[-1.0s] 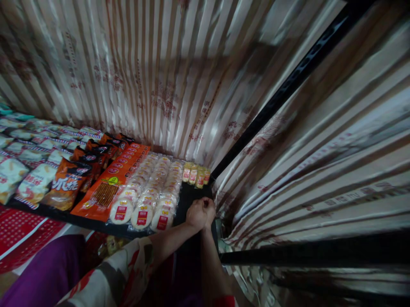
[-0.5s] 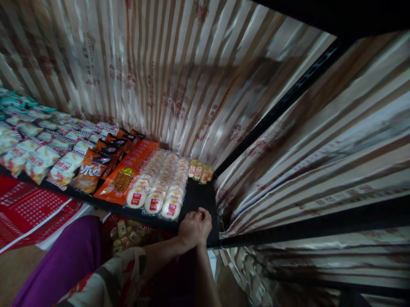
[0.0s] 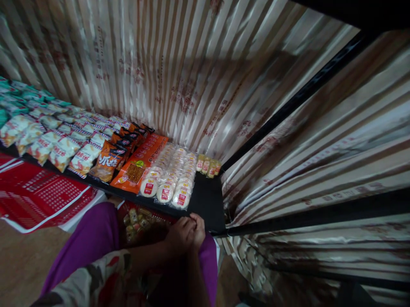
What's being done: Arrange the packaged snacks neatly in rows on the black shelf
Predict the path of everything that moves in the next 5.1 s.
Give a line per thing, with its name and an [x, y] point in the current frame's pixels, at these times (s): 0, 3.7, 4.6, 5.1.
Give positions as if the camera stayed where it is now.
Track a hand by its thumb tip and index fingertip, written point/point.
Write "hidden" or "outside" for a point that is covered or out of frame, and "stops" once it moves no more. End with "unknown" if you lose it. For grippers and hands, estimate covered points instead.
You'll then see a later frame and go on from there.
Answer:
right hand: [192, 223]/[190, 217] [159, 225]/[155, 227] [166, 226]/[162, 225] unknown

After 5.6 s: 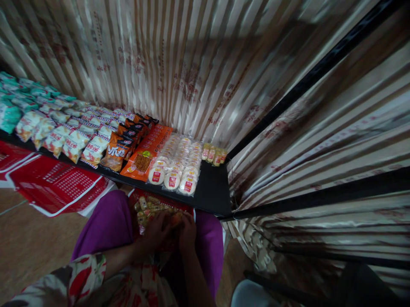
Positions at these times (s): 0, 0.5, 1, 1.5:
small yellow snack packet: [177, 219] [185, 213] [200, 207] [209, 201]
left hand: [169, 224]/[171, 218] [181, 222]/[181, 218] [196, 215]/[195, 213] [203, 209]/[203, 208]
right hand: [183, 216]/[182, 214] [191, 211]/[191, 209] [207, 205]/[207, 205] [215, 203]/[214, 200]

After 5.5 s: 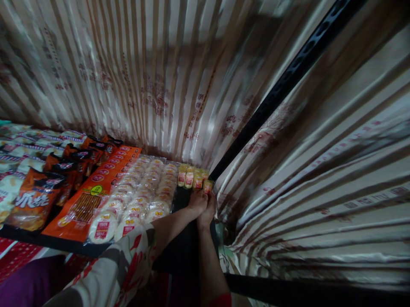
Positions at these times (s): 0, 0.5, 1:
right hand: [204, 198]/[208, 192] [196, 195]/[195, 188] [202, 199]/[204, 189]

